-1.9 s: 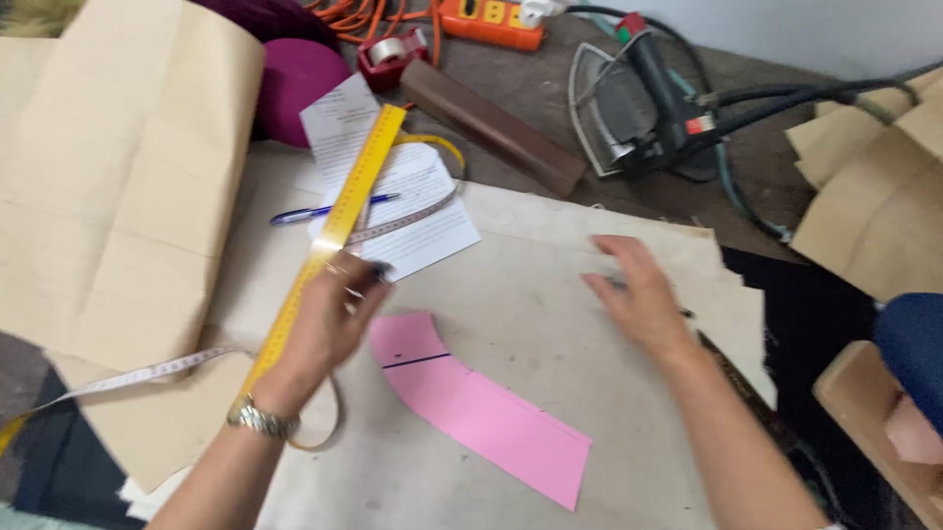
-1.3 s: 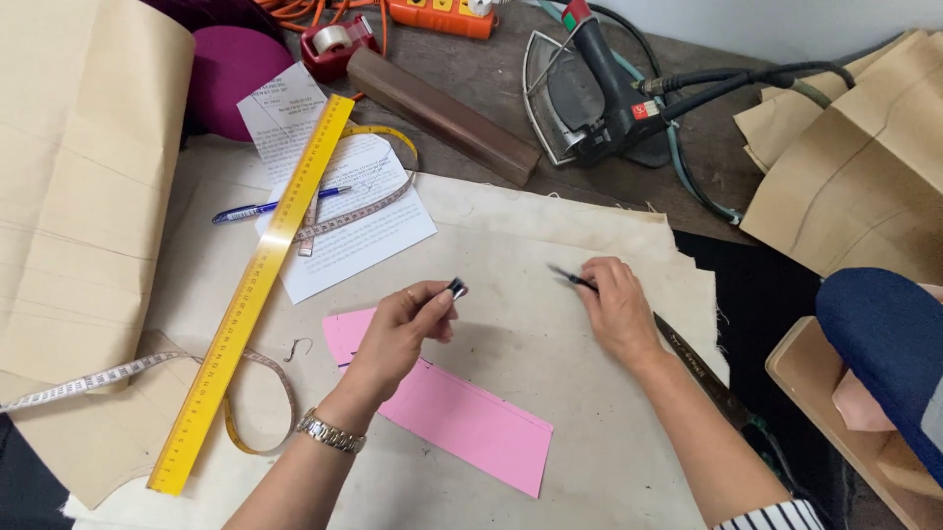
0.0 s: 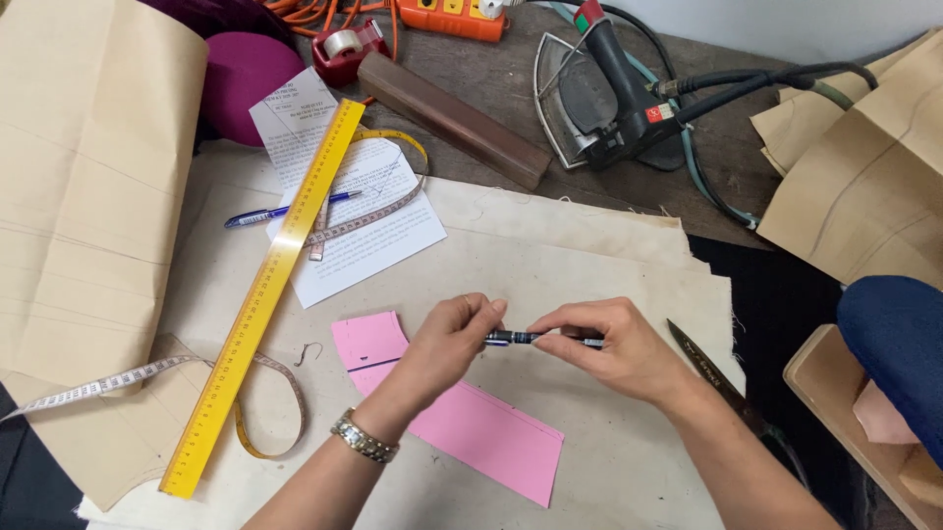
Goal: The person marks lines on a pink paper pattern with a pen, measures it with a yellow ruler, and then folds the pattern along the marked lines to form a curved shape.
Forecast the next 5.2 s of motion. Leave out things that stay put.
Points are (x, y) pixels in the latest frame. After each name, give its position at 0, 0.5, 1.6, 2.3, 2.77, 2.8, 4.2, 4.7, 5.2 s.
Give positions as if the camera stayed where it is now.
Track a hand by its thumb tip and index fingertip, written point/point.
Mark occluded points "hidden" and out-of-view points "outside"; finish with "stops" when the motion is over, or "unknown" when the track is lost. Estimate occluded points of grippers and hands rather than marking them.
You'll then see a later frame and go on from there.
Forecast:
black pen: (548, 339) (503, 349) (248, 210) (416, 316) (473, 398) (474, 401) (415, 443) (486, 466) (511, 462)
black pen cap: (497, 337) (473, 348) hidden (356, 318) (427, 385) (428, 386) (362, 434) (365, 448) (433, 464)
large green-handled scissors: (744, 408) (744, 408) (745, 414) (767, 409) stops
left hand: (505, 302)/(502, 333) (481, 310)/(482, 348) (235, 236)/(229, 237) (388, 323)/(403, 315) (429, 349)/(445, 365) (431, 351)/(446, 369) (407, 382)/(400, 420) (396, 371)/(402, 404) (447, 384)/(452, 418)
right hand: (537, 338)/(526, 337) (503, 340)/(508, 361) (693, 370)/(705, 344) (552, 373)/(561, 332) (476, 402)/(478, 382) (477, 404)/(480, 384) (428, 443)/(458, 452) (476, 476)/(517, 498) (503, 471)/(544, 489)

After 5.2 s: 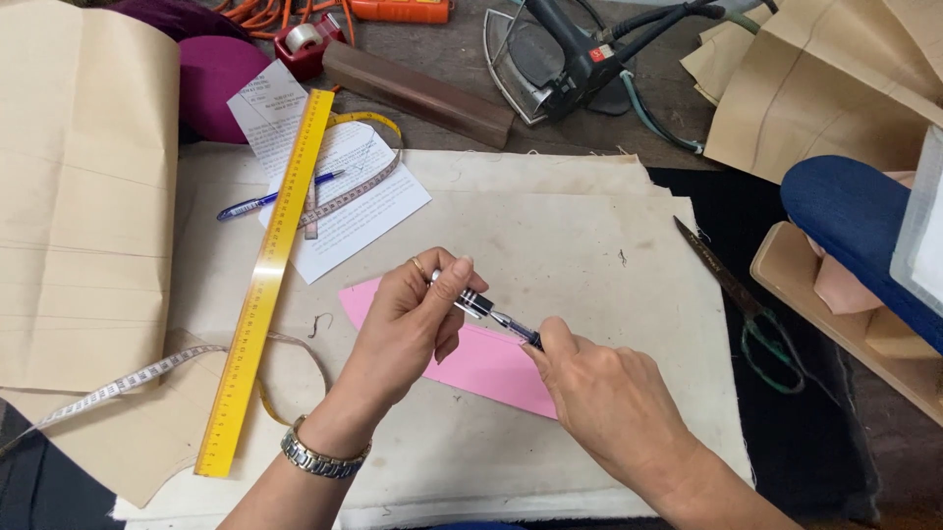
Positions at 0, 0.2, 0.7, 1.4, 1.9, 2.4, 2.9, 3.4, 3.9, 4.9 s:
pink paper pattern: (469, 362) (469, 362) (469, 362) (469, 362) (469, 362) (469, 362) (469, 362) (454, 351) (469, 356) (489, 353)
black pen: (532, 339) (532, 330) (525, 317) (403, 233) (252, 184) (241, 190) stops
black pen cap: (471, 302) (493, 309) (483, 300) hidden hidden (205, 214) stops
left hand: (467, 262)/(475, 298) (495, 278)/(496, 311) (476, 273)/(490, 301) (346, 228)/(364, 237) (295, 235)/(246, 188) (384, 365)/(401, 294) (411, 372)/(439, 356) (395, 319)/(404, 292) (396, 290)/(399, 287) (370, 240)/(371, 245)
right hand: (525, 358)/(565, 365) (523, 350)/(562, 356) (529, 327)/(535, 314) (535, 310)/(541, 282) (566, 351)/(569, 334) (564, 362)/(565, 345) (556, 355)/(558, 351) (554, 352)/(557, 350) (526, 344)/(524, 331) (511, 327)/(540, 346)

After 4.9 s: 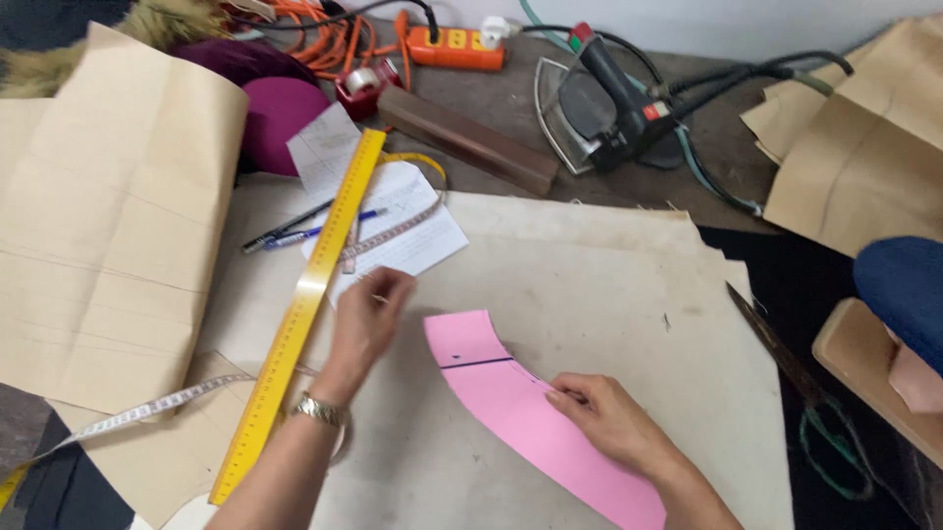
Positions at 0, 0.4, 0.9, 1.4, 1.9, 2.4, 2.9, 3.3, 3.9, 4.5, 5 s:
pink paper pattern: (523, 418) (524, 399) (524, 399) (524, 399) (540, 402) (546, 386) (517, 384) (534, 371) (551, 376) (526, 362) (525, 366)
black pen: (289, 224) (300, 219) (283, 221) (519, 395) (590, 396) (609, 397) (594, 418) (626, 365) (660, 339) (707, 388) (660, 389)
black pen cap: (255, 244) (319, 300) (400, 370) (483, 441) (571, 445) (565, 445) (553, 472) (640, 421) (663, 383) (788, 451) (729, 400)
left hand: (412, 284)/(413, 289) (312, 242)/(305, 228) (286, 239)/(268, 241) (480, 351)/(474, 347) (479, 325)/(479, 320) (463, 315)/(456, 314) (450, 292)/(387, 238) (514, 310)/(525, 281) (545, 354)/(525, 304) (532, 352)/(525, 330) (531, 362)/(521, 341)
right hand: (548, 390)/(578, 417) (552, 372)/(546, 368) (563, 367)/(552, 364) (536, 382)/(528, 363) (560, 390)/(562, 360) (595, 389)/(585, 386) (575, 398)/(573, 407) (567, 335)/(564, 321) (606, 287)/(599, 302) (730, 343)/(619, 310) (629, 377)/(604, 365)

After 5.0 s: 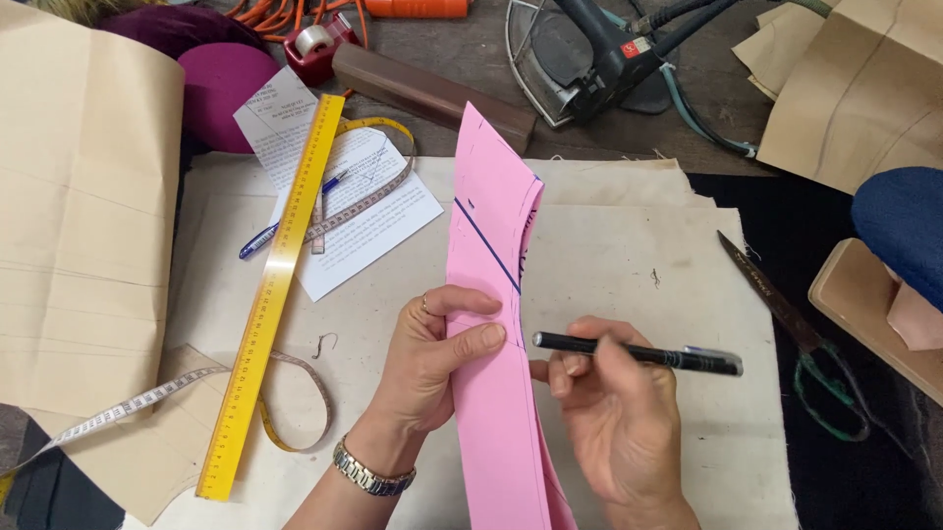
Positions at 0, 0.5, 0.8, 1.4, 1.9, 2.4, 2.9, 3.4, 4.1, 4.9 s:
pink paper pattern: (492, 339) (454, 329) (462, 330) (475, 333) (489, 336) (486, 339) (485, 344) stops
black pen: (637, 353) (607, 318) (607, 314) (600, 325) (613, 362) (632, 343) (624, 372) (620, 373) stops
black pen cap: (712, 361) (601, 275) (599, 262) (565, 295) (566, 311) stops
left hand: (500, 333)/(490, 311) (460, 317)/(452, 299) (465, 319)/(457, 301) (485, 324)/(476, 306) (497, 329)/(487, 307) (495, 338)/(481, 323) (495, 342)/(479, 324) stops
right hand: (606, 342)/(578, 331) (596, 305)/(576, 299) (608, 287)/(577, 288) (602, 327)/(598, 337) (625, 331)/(606, 279) (614, 345)/(574, 331) (595, 369)/(574, 367) stops

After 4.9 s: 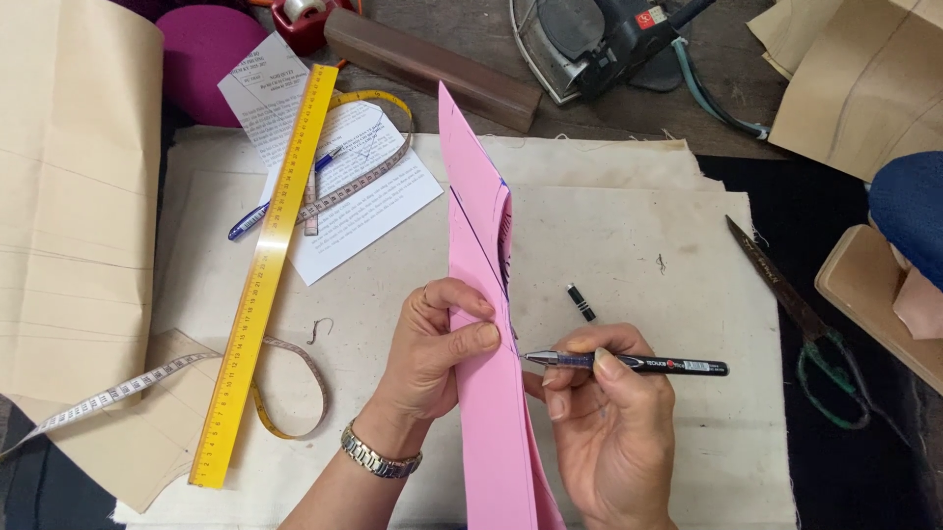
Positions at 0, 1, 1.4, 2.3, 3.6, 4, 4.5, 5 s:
pink paper pattern: (489, 336) (488, 336) (464, 330) (489, 298) (477, 223) stops
black pen: (625, 362) (621, 359) (627, 360) (601, 288) (526, 245) stops
left hand: (498, 330)/(482, 316) (500, 332)/(482, 315) (465, 316)/(443, 294) (295, 247)/(392, 239) (457, 253)/(454, 248) stops
right hand: (600, 358)/(577, 356) (600, 358)/(575, 355) (590, 333)/(552, 321) (563, 300)/(560, 278) (499, 246)/(495, 246) stops

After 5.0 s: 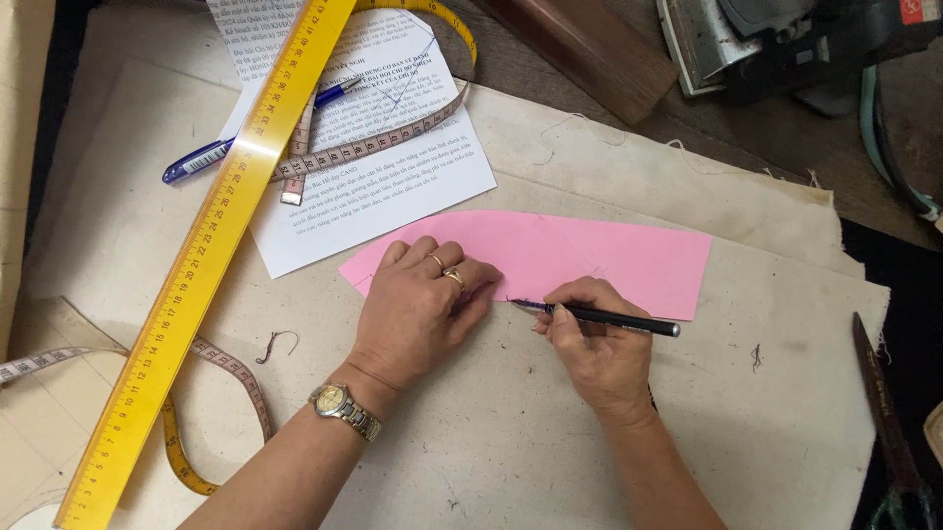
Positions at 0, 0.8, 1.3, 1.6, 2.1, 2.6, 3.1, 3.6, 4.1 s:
pink paper pattern: (530, 258) (530, 258) (527, 272) (513, 274) (538, 273) outside outside outside outside
black pen: (595, 315) (597, 316) (702, 341) (703, 339) (739, 430) outside outside outside hidden
left hand: (493, 289)/(490, 280) (493, 292)/(489, 280) (433, 298)/(446, 270) (390, 305)/(336, 242) (391, 307)/(368, 312) (386, 529)/outside outside outside unknown
right hand: (553, 308)/(547, 306) (556, 308)/(548, 308) (686, 319)/(659, 297) (677, 326)/(661, 303) (719, 422)/(726, 389) outside outside outside unknown

